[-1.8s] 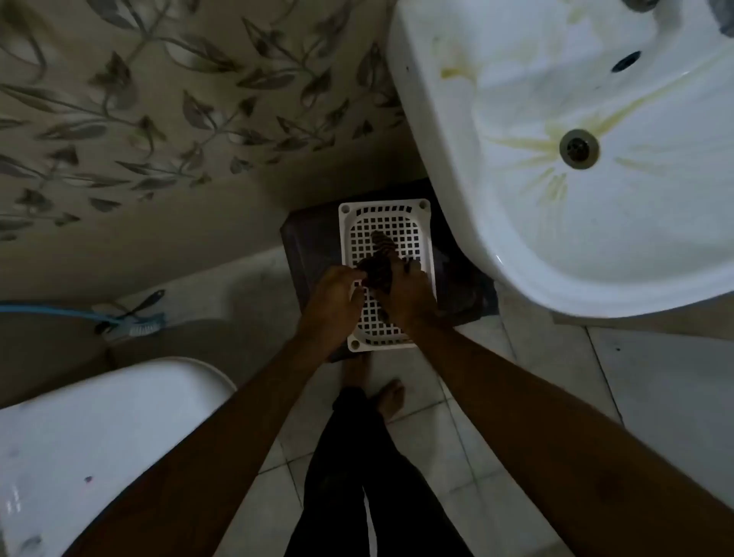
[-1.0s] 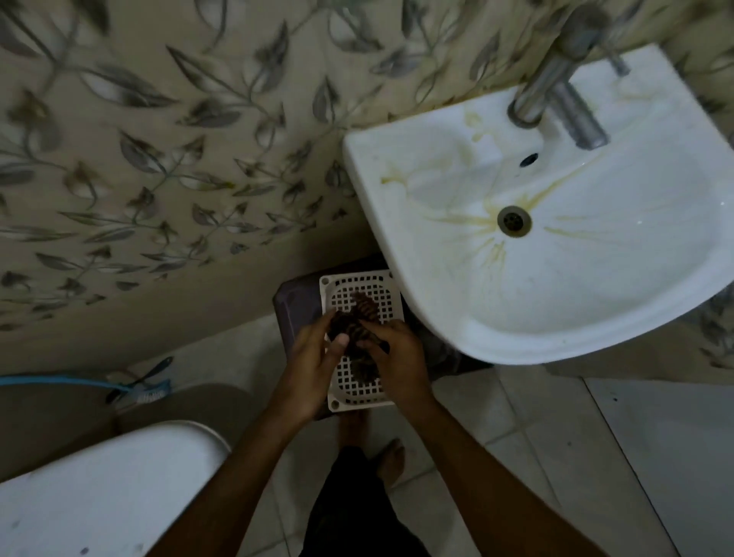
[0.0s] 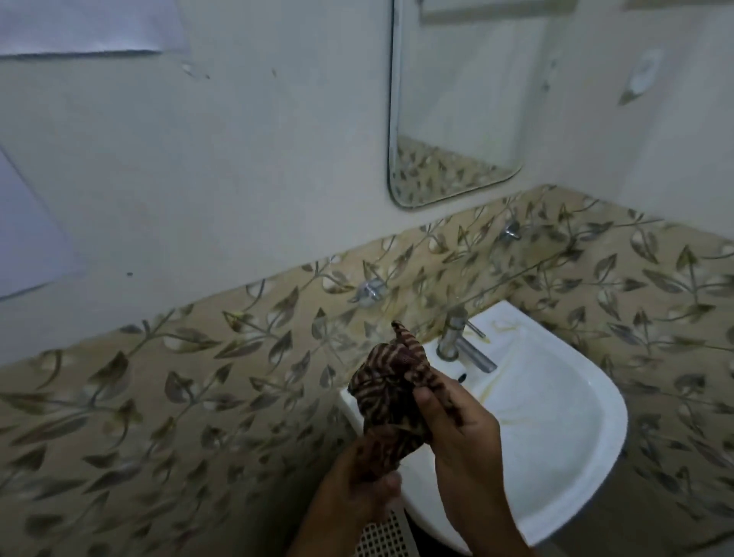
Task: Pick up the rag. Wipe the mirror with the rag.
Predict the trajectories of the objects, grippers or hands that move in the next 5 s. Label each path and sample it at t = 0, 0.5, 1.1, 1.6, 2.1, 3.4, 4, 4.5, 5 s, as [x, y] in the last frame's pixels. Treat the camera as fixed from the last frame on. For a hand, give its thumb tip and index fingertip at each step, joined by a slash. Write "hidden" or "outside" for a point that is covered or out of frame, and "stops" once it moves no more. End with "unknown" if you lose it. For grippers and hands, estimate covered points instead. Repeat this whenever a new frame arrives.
dark brown patterned rag: [390, 396] [393, 322] [442, 116] outside outside [448, 62] [510, 94] [500, 105] [508, 119]
left hand: [405, 475]/[390, 435] [397, 308]/[398, 283] [452, 79]/[450, 74] outside outside outside [467, 70]/[463, 50] [471, 97]/[458, 85] [483, 93]/[470, 81]
right hand: [416, 388]/[411, 370] [410, 320]/[411, 295] [412, 156]/[474, 74] outside outside [444, 72]/[475, 34] [498, 96]/[534, 82] [488, 109]/[522, 91] [495, 122]/[527, 106]

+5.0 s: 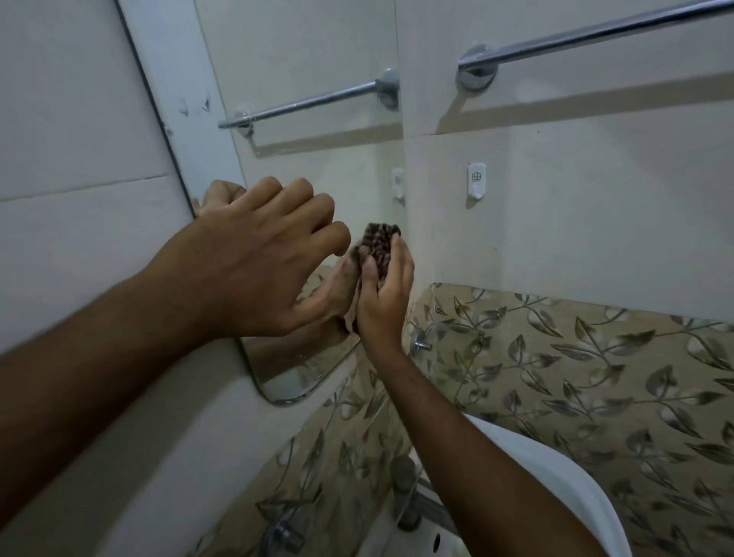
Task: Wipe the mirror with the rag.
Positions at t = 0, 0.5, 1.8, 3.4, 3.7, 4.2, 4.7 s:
dark brown patterned rag: [381, 250] [351, 273] [286, 354] [268, 189] outside outside outside
left hand: [352, 269]/[327, 241] [338, 280]/[320, 239] [322, 282]/[328, 238] [228, 134]/[223, 136] outside outside [192, 13]/[190, 36]
right hand: [369, 258]/[395, 233] [346, 284]/[371, 252] [277, 363]/[309, 313] [257, 216]/[284, 157] [169, 34]/outside outside outside

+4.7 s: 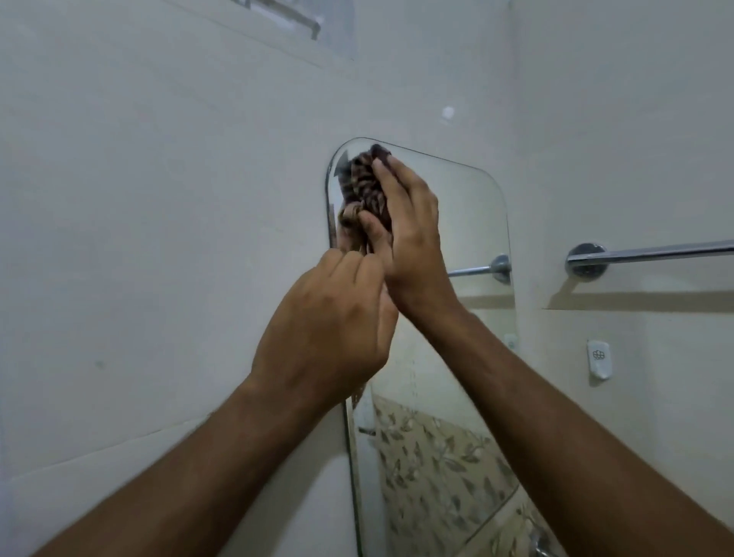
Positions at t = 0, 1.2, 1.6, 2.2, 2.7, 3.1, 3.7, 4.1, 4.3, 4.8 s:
dark brown patterned rag: [367, 189] [451, 209] [451, 210] [469, 232] [487, 274] [493, 229] [460, 222] [465, 317] [471, 285] [448, 344]
left hand: [379, 286]/[374, 295] [405, 290]/[371, 301] [404, 300]/[375, 302] [400, 300]/[374, 302] [396, 302]/[375, 302] [395, 303]/[376, 301] [395, 301]/[374, 302] [395, 306]/[372, 300] [411, 314]/[374, 301] [417, 315]/[378, 294]
right hand: [366, 212]/[382, 166] [443, 222]/[459, 196] [443, 219]/[462, 190] [462, 240]/[478, 215] [480, 281]/[499, 257] [486, 238]/[501, 220] [455, 238]/[472, 209] [456, 326]/[476, 295] [462, 295]/[482, 268] [440, 357]/[460, 326]

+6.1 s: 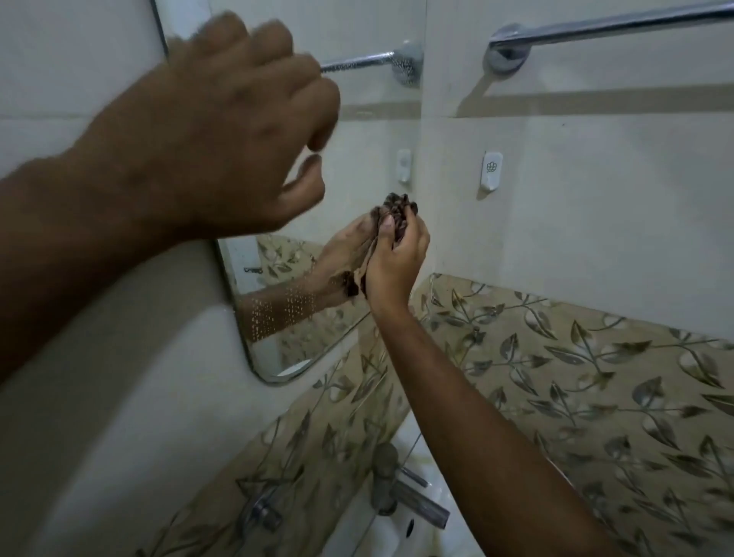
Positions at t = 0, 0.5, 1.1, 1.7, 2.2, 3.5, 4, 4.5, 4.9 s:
dark brown patterned rag: hidden [394, 229] [399, 209] [334, 248] [302, 231] outside [230, 30] outside outside

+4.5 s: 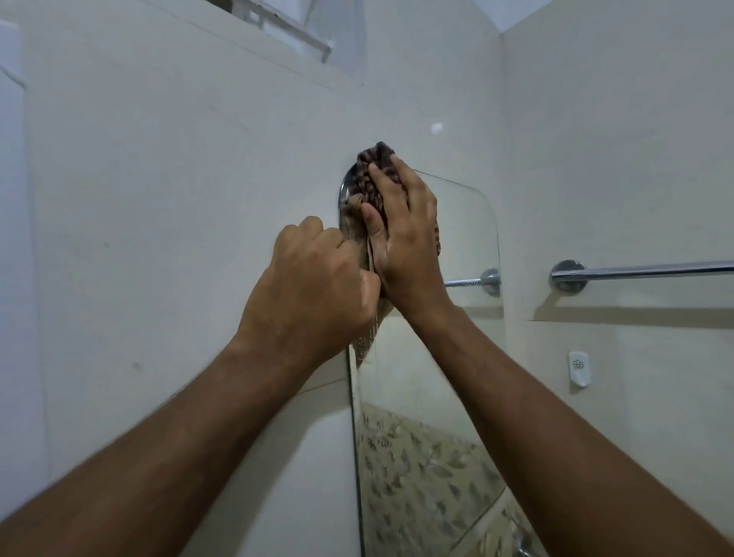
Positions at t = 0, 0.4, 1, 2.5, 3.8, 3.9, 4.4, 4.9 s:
dark brown patterned rag: [377, 189] [390, 303] [389, 284] [371, 315] outside [393, 538] outside [470, 466]
left hand: [352, 265]/[338, 284] [337, 269]/[339, 293] [362, 243]/[347, 271] [352, 247]/[344, 270] [370, 348]/[356, 357] [388, 433]/[375, 445] [396, 509]/[384, 524] [394, 529]/[385, 531]
right hand: [368, 206]/[376, 174] [372, 330]/[376, 290] [374, 314]/[378, 273] [366, 339]/[366, 299] outside/[390, 526] outside/[385, 518] outside/[396, 534] [457, 477]/[471, 448]

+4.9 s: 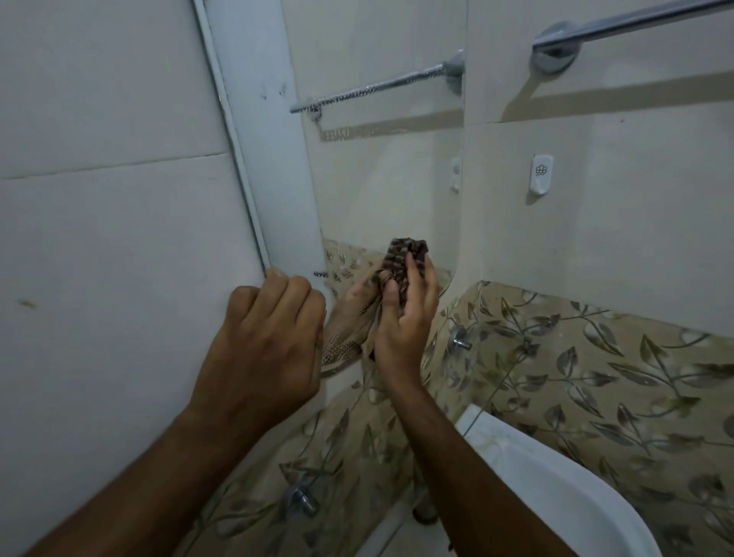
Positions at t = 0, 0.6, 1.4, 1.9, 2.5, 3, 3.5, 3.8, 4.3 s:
dark brown patterned rag: [406, 270] [409, 244] [369, 161] [367, 127] [403, 1] outside [308, 181] [315, 264] [306, 238]
left hand: [309, 316]/[302, 319] [307, 324]/[309, 311] [306, 159]/[296, 184] [274, 120]/[276, 141] [277, 124]/[276, 140] [268, 95]/[274, 118] [215, 86]/[232, 120] [242, 176]/[249, 203] [276, 241]/[281, 255]
right hand: [391, 280]/[410, 254] [396, 261]/[410, 233] [359, 183]/[372, 142] [360, 150]/[369, 110] [388, 11]/outside outside [272, 211]/[255, 154] [290, 295]/[275, 248] [292, 276]/[288, 228]

